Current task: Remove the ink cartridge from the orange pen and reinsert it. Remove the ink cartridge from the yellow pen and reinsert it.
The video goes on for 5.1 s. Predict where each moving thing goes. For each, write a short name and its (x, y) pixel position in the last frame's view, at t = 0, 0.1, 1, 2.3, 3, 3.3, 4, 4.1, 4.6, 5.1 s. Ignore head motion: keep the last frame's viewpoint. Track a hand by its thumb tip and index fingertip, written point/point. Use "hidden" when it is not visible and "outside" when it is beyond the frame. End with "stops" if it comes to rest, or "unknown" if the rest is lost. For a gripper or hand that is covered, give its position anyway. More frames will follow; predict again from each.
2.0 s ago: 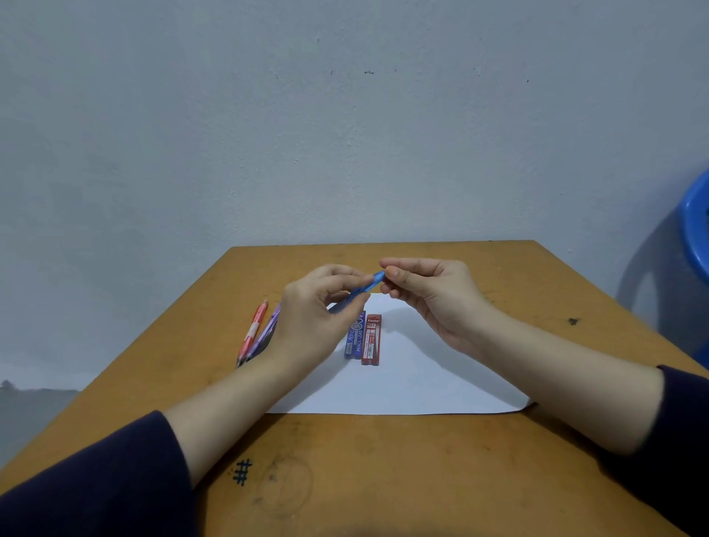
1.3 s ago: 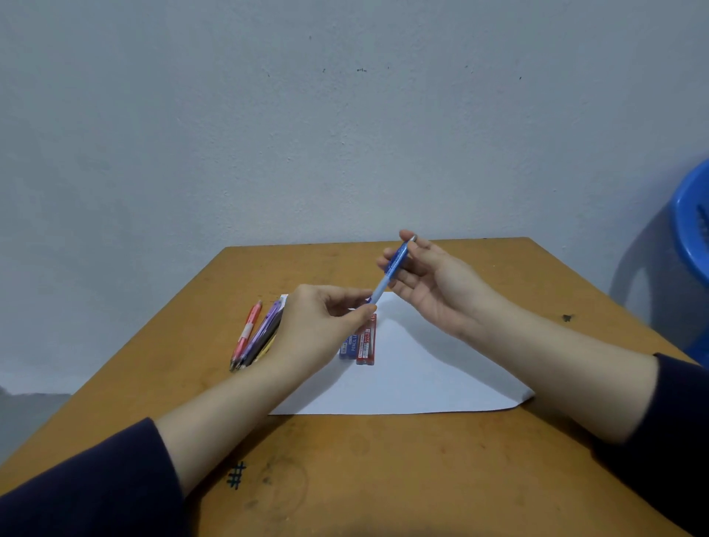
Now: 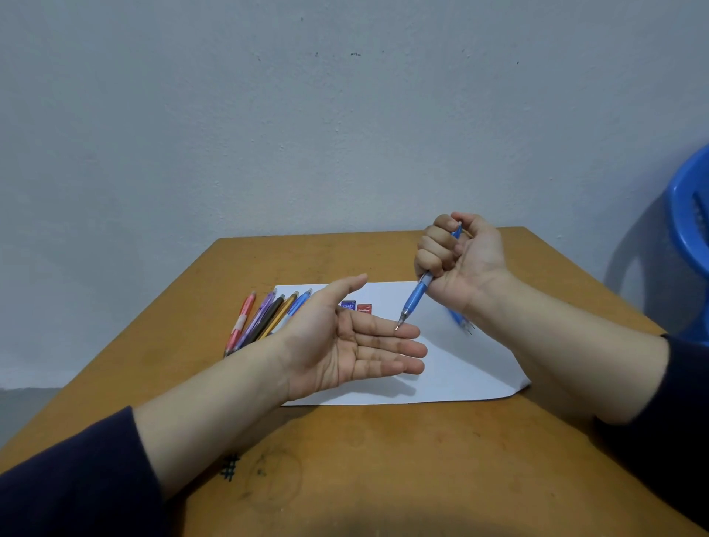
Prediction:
blue mechanical pencil: (428, 277) (427, 277) (425, 276) (441, 291) (443, 303) (444, 302) (440, 297) stops
left hand: (378, 279)/(421, 344) (373, 277)/(420, 344) (375, 278)/(418, 342) (380, 332)/(368, 294) (380, 331)/(369, 294) (381, 331)/(369, 293) (317, 317)/(323, 280) (322, 336)/(326, 288) (298, 358)/(335, 290) (303, 343)/(323, 282)
right hand: (446, 220)/(455, 235) (447, 221)/(456, 233) (444, 215)/(448, 232) (417, 269)/(422, 256) (431, 288)/(436, 278) (432, 282)/(435, 277) (343, 331)/(344, 284) (340, 340)/(340, 289) (338, 351)/(334, 303) (338, 352)/(334, 303)

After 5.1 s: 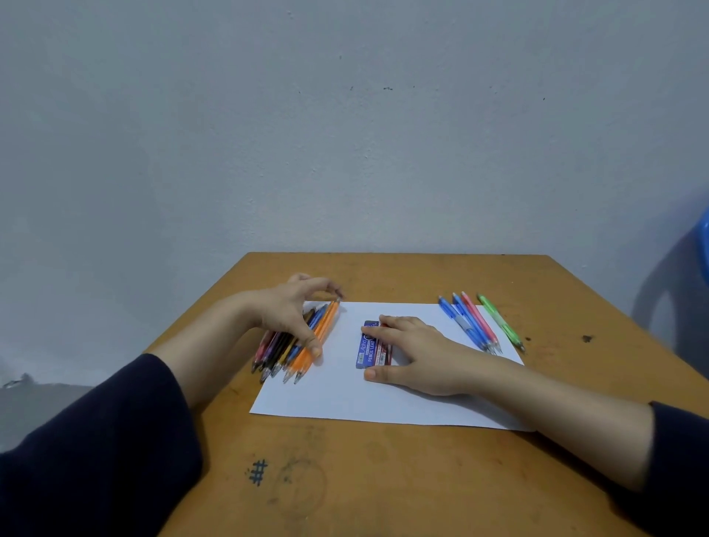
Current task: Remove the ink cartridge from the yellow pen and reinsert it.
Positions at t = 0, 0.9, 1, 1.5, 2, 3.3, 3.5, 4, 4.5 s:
orange mechanical pencil: (318, 339) (350, 306) (355, 309) (358, 316) (358, 316) stops
small clear pencil cap: (338, 301) (384, 282) (390, 287) (396, 293) (399, 292) (410, 329) stops
tiny pencil eraser: hidden hidden hidden hidden hidden (391, 296) (393, 300) (398, 303) (418, 309)
left hand: (328, 359)/(349, 301) (370, 303)/(377, 280) (376, 311)/(380, 288) (379, 312)/(383, 294) (378, 313)/(381, 293) (372, 316)/(374, 297) (373, 319)/(375, 301) (376, 320)/(382, 301) (372, 319)/(376, 300)
right hand: (361, 369)/(358, 322) (393, 289)/(385, 269) (398, 283)/(390, 271) (401, 293)/(394, 292) (406, 288)/(399, 294) (409, 323)/(405, 310) (408, 302)/(403, 294) (400, 303)/(399, 300) (423, 305)/(418, 305)

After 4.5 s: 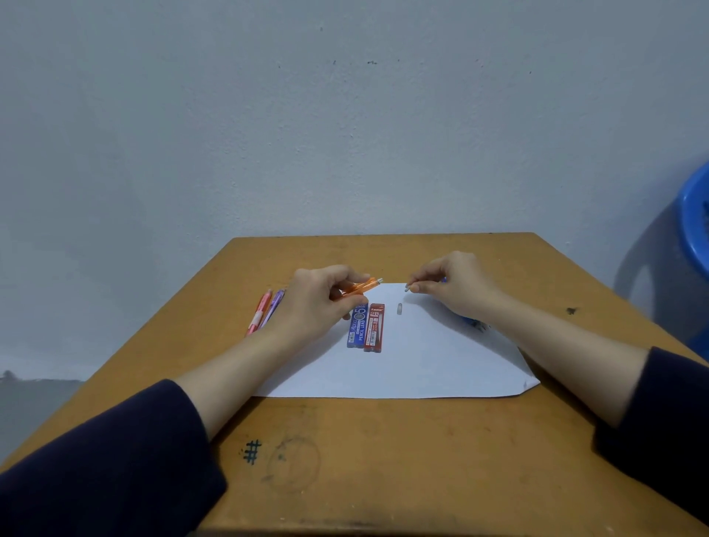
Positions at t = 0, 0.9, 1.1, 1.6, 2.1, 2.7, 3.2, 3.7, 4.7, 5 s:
orange mechanical pencil: (343, 296) (346, 299) (347, 298) (348, 295) (368, 286) (417, 306) (421, 332) (419, 335) (413, 342) (413, 342)
tiny pencil eraser: (408, 288) (398, 307) stops
left hand: (362, 299)/(365, 280) (362, 300)/(367, 281) (362, 300)/(368, 280) (365, 298)/(369, 277) (373, 291)/(379, 257) (373, 285)/(378, 268) (338, 300)/(336, 279) stops
right hand: (412, 284)/(407, 284) (400, 302)/(392, 302) (400, 301)/(391, 300) (399, 273)/(392, 263) (390, 265)/(390, 250) (414, 258)/(406, 252) (412, 293)/(407, 296) (411, 295)/(407, 300) (346, 340)/(355, 289) (342, 343)/(350, 295)

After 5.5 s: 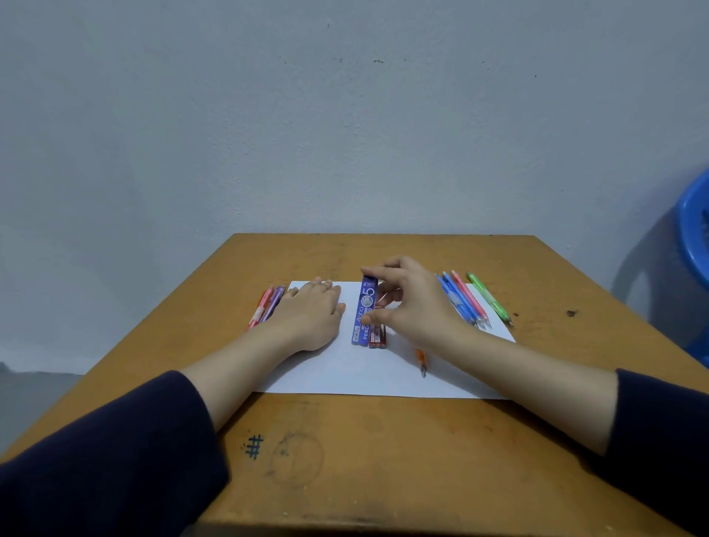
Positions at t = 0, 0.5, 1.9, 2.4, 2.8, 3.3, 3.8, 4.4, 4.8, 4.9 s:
blue pencil lead case: (364, 310) (378, 288) (372, 263) (371, 268) (376, 262) (396, 249) (410, 253) (404, 260) stops
left hand: (342, 300)/(338, 280) (344, 279)/(346, 257) (361, 269)/(367, 244) (358, 278)/(369, 248) (370, 275)/(374, 247) (378, 268)/(382, 251) (344, 252)/(384, 264) (336, 249)/(381, 265) stops
right hand: (361, 318)/(360, 264) (390, 274)/(389, 253) (400, 272)/(396, 248) (407, 260)/(397, 250) (409, 241)/(397, 242) (401, 247)/(404, 225) (420, 260)/(395, 234) (422, 247)/(396, 247) (419, 252)/(394, 250) (416, 252)/(395, 249)

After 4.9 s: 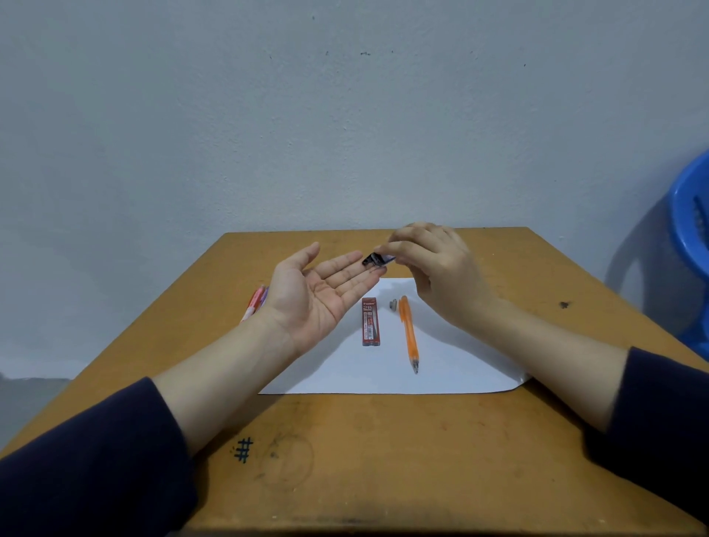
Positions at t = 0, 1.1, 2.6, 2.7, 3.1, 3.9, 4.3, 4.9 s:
blue pencil lead case: (390, 257) (391, 253) (397, 252) (398, 252) (394, 257) (385, 263) (349, 271) (344, 310)
thin orange pencil lead: hidden (367, 264) (351, 262) (352, 264) (356, 264) (334, 260) (315, 256) (313, 259)
left hand: (326, 245)/(369, 258) (358, 266)/(361, 266) (349, 250)/(355, 238) (350, 252)/(356, 238) (352, 255)/(355, 238) (330, 252)/(333, 238) (314, 250)/(316, 237) (310, 250)/(315, 235)
right hand: (407, 247)/(385, 245) (401, 254)/(384, 239) (395, 258)/(388, 221) (393, 258)/(386, 220) (388, 262)/(378, 227) (385, 255)/(370, 217) (349, 266)/(338, 231) (337, 302)/(331, 275)

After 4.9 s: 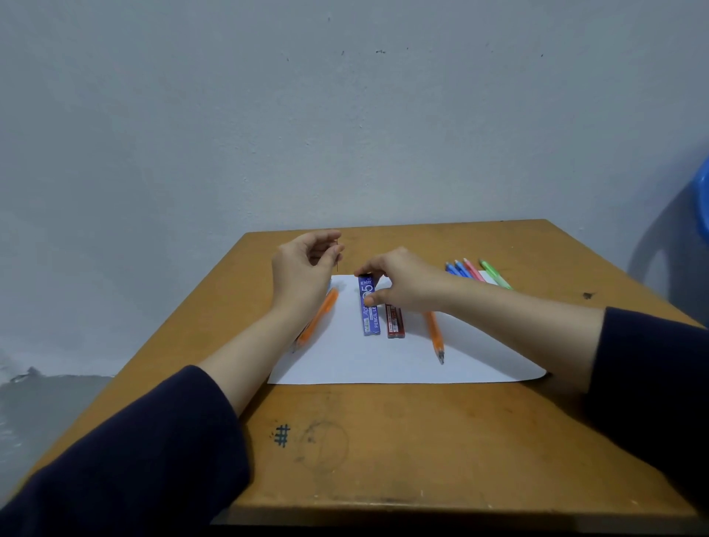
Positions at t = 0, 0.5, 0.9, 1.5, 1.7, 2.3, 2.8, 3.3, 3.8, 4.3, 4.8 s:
orange mechanical pencil: (434, 328) (434, 328) (434, 328) (434, 328) (440, 324) (452, 297) (434, 284) stops
thin orange pencil lead: (337, 256) (340, 257) (343, 259) (370, 269) (375, 270) (372, 257) (374, 247) (377, 247) stops
left hand: (334, 247)/(338, 232) (339, 249)/(344, 234) (342, 250)/(346, 235) (369, 258)/(371, 246) (372, 258)/(374, 248) (370, 250)/(369, 239) (361, 238)/(360, 228) (359, 237)/(359, 229) (360, 239)/(360, 230) (370, 243)/(370, 232) (371, 244)/(371, 233)
right hand: (361, 297)/(353, 271) (361, 302)/(357, 286) (371, 287)/(367, 265) (419, 303)/(426, 268) (429, 310)/(443, 287) (433, 285)/(421, 279) (418, 278)/(403, 261) stops

